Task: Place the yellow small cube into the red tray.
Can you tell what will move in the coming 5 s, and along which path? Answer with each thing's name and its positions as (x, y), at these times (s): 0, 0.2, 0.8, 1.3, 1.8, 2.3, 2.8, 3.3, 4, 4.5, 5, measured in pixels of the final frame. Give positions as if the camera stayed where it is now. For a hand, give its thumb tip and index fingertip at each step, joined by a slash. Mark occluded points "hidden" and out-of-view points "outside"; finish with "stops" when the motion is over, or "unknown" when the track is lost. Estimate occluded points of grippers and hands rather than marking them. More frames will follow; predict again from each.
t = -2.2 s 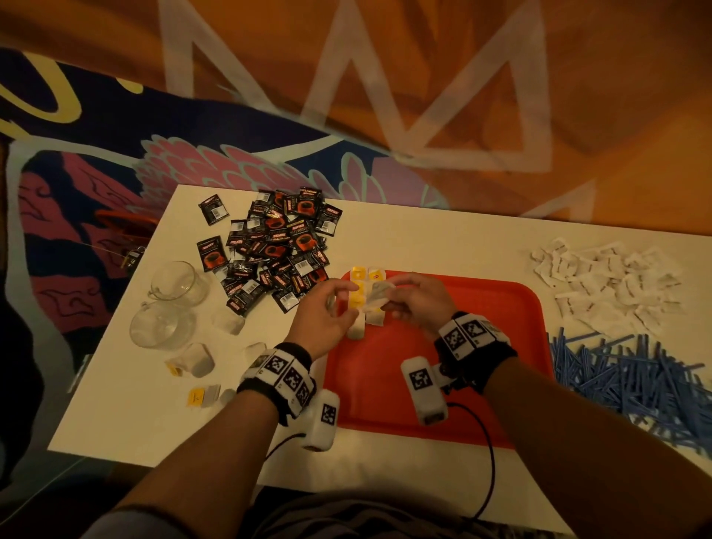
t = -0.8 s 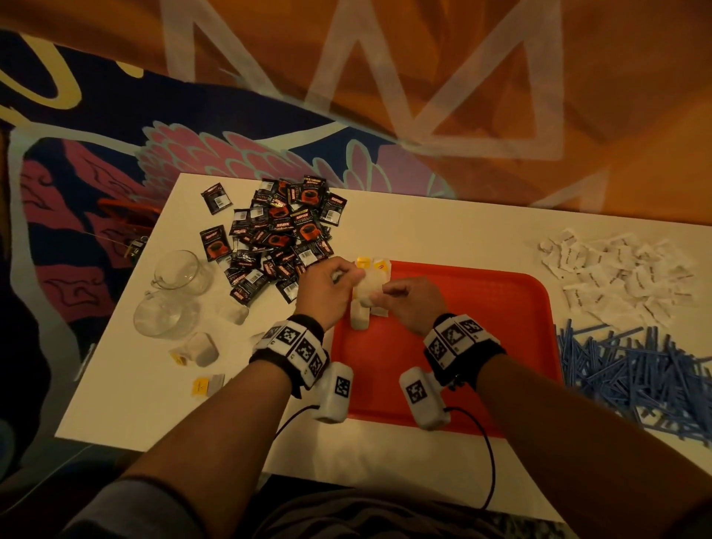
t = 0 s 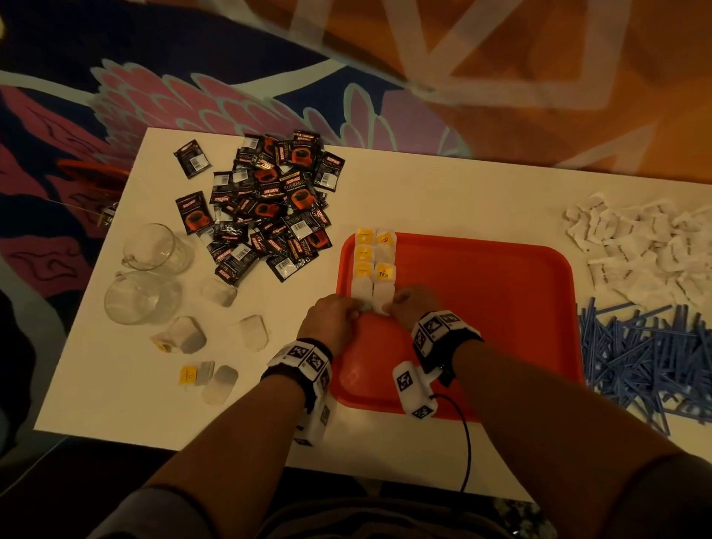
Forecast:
white tea bag with yellow tag: hidden hidden hidden (352, 291) (362, 273) (356, 276) (357, 273) (348, 289) (361, 312) (358, 305) (360, 312)
left hand: (351, 311)/(365, 304) (351, 310)/(366, 303) (324, 258)/(352, 282) (330, 236)/(366, 271) (352, 267)/(349, 257) (347, 263)/(354, 264) (354, 260)/(354, 254) (338, 266)/(342, 264) (271, 306)/(275, 304) (235, 332)/(240, 332) (244, 318)/(234, 294)
right hand: (384, 305)/(390, 301) (387, 300)/(396, 299) (395, 289)/(389, 287) (353, 281)/(357, 283) (370, 265)/(370, 267) (353, 292)/(355, 267) (362, 277)/(366, 291) (350, 297)/(353, 294) (359, 314)/(371, 309) (350, 309)/(361, 308) (294, 324)/(302, 324)

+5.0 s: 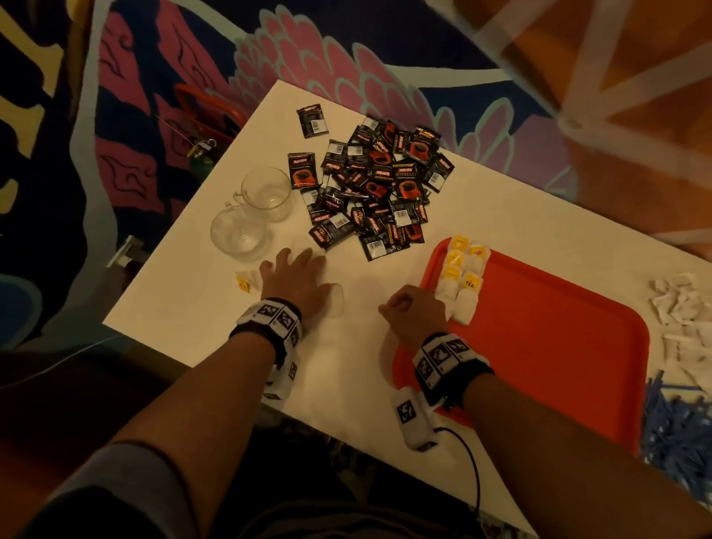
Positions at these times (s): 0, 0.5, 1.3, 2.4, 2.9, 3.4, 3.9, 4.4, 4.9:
white tea bag with yellow tag: (250, 282) (269, 280) hidden (433, 257) (507, 253) (541, 242) (535, 234) (535, 240) (517, 243)
white tea bag with yellow tag: hidden hidden hidden (400, 273) (432, 272) hidden hidden hidden hidden
bunch of white tea bags: hidden hidden (302, 299) (412, 252) (457, 268) (461, 279) (500, 221) (525, 212) (491, 219)
left hand: (331, 282)/(323, 257) (264, 308)/(253, 284) (308, 339)/(313, 284) (442, 252)/(447, 251) (480, 257)/(481, 247) (485, 251)/(501, 266) (540, 234)/(530, 244) (538, 223)/(550, 226) (516, 230)/(505, 236)
right hand: (382, 303)/(389, 305) (332, 314)/(338, 281) (323, 316)/(315, 299) (440, 273)/(446, 255) (524, 257)/(530, 253) (562, 212)/(577, 205) (540, 233)/(560, 232) (528, 247)/(542, 261) (514, 254)/(516, 256)

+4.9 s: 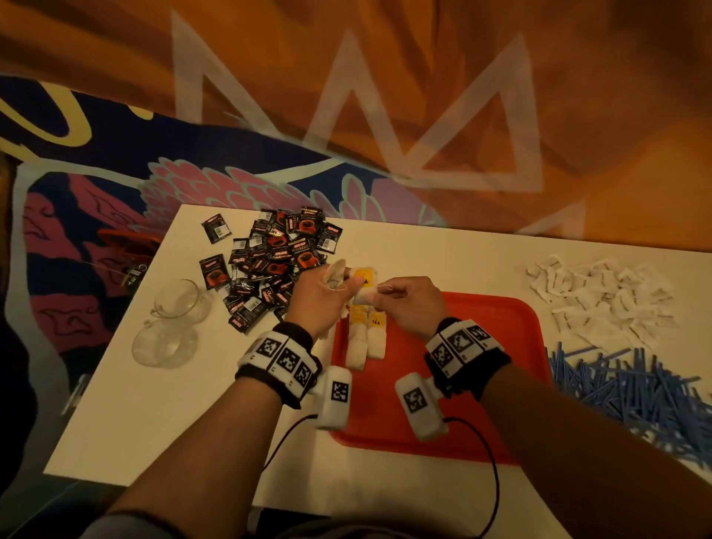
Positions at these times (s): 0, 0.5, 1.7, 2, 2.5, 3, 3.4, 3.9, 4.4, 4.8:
white tea bag with yellow tag: (364, 286) (378, 357) stops
white tea bag with yellow tag: hidden hidden hidden hidden (370, 282) (371, 278) (371, 275) (370, 276) (364, 278) (352, 287)
bunch of white tea bags: (336, 275) (300, 319) (311, 300) (322, 286) (321, 302) (342, 271) (346, 268) (343, 274) (337, 277) (326, 287)
left hand: (357, 276)/(352, 283) (320, 315)/(319, 322) (323, 276)/(337, 288) (311, 259)/(339, 270) (326, 281)/(328, 270) (361, 260)/(365, 270) (368, 268)/(366, 272) (364, 272)/(366, 277) (359, 274)/(363, 273) (346, 281)/(349, 283)
right hand: (366, 294)/(371, 294) (385, 359)/(391, 370) (327, 351)/(329, 328) (342, 312)/(342, 313) (381, 285)/(381, 283) (366, 282)/(361, 280) (371, 280)/(370, 269) (370, 284)/(372, 265) (369, 287)/(370, 276) (358, 302)/(362, 299)

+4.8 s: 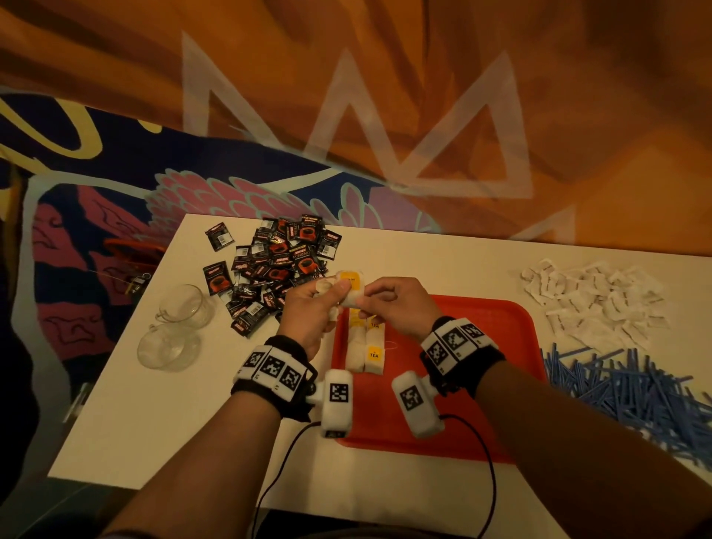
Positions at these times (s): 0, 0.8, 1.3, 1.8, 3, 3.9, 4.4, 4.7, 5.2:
white tea bag with yellow tag: (350, 287) (355, 370) stops
white tea bag: hidden hidden hidden hidden (406, 275) (371, 291) (368, 310) (362, 309) (360, 308)
bunch of white tea bags: (326, 288) (288, 365) (282, 368) (322, 345) hidden hidden hidden hidden hidden
left hand: (346, 282)/(348, 284) (300, 351)/(304, 357) (294, 352)/(298, 360) (316, 311)/(328, 337) (348, 304)/(348, 316) (363, 279)/(366, 282) (358, 296)/(363, 300) (348, 302)/(355, 306) (348, 298)/(355, 301)
right hand: (356, 302)/(360, 299) (346, 379)/(362, 376) (357, 374)/(367, 374) (331, 333)/(338, 337) (421, 264)/(421, 266) (374, 305)/(374, 285) (367, 308)/(365, 313) (363, 314)/(367, 292) (357, 312)/(370, 287)

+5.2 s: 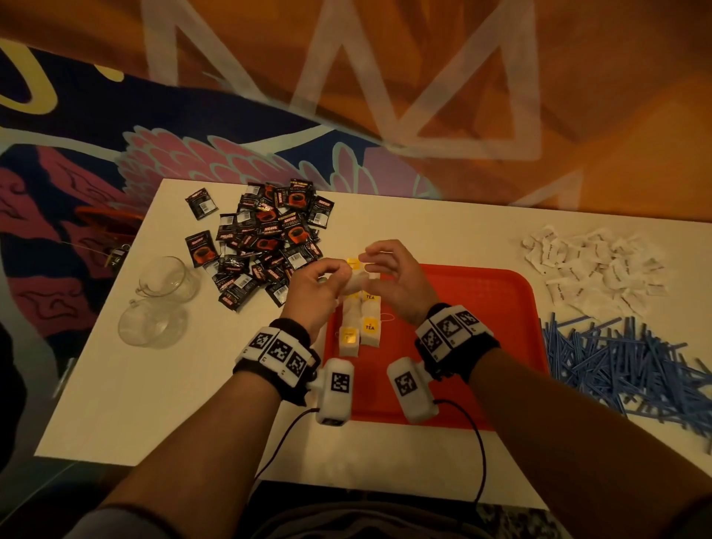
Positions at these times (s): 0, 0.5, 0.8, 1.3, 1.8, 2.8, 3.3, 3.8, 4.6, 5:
white tea bag: (356, 281) (360, 310) (372, 344) (367, 345) stops
white tea bag: hidden hidden hidden hidden hidden (372, 267) (372, 262) (368, 256) (356, 313) (345, 356)
bunch of white tea bags: hidden hidden hidden hidden (332, 340) (334, 313) hidden hidden hidden hidden
left hand: (342, 270)/(350, 273) (341, 296)/(345, 298) (337, 346)/(348, 349) (338, 352)/(348, 346) (321, 292)/(341, 322) (343, 281)/(356, 281) (368, 244)/(365, 246) (357, 240)/(358, 239) (322, 286)/(324, 285) (294, 322)/(297, 321)
right hand: (353, 285)/(366, 258) (368, 313)/(373, 309) (377, 350)/(378, 347) (376, 342)/(385, 340) (379, 322)/(381, 316) (376, 253)/(383, 252) (376, 243)/(381, 240) (369, 259)/(375, 256) (355, 323)/(360, 324) (337, 364)/(355, 360)

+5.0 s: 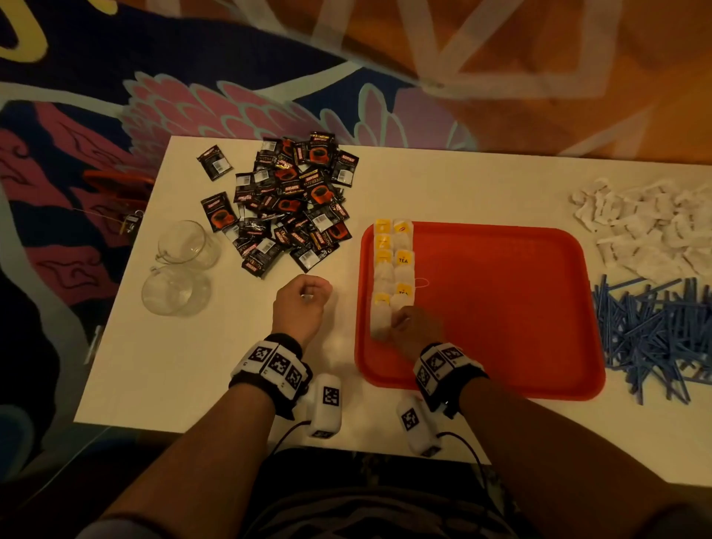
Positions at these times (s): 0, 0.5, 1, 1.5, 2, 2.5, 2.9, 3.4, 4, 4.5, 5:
white tea bag: hidden hidden hidden (401, 246) (406, 229) (395, 249) (406, 316) (401, 326) (409, 328) stops
bunch of white tea bags: hidden (325, 312) (352, 291) hidden hidden hidden hidden hidden (358, 315) (378, 292) (373, 274)
left hand: (326, 288)/(330, 287) (316, 272)/(331, 288) (343, 234)/(371, 265) (372, 213)/(381, 227) (387, 213)/(393, 212) (382, 229)/(383, 232) (364, 307)/(375, 310) (370, 329)/(379, 320) (347, 266)/(381, 291) (363, 220)/(409, 252) (366, 223)/(390, 248)
right hand: (371, 331)/(390, 326) (391, 322)/(403, 319) (365, 288)/(360, 280) (393, 220)/(398, 224) (397, 230)/(398, 215) (387, 258)/(394, 262) (411, 324)/(409, 322) (404, 333)/(414, 327) (409, 301)/(411, 296) (385, 292)/(393, 284) (403, 245)/(409, 236)

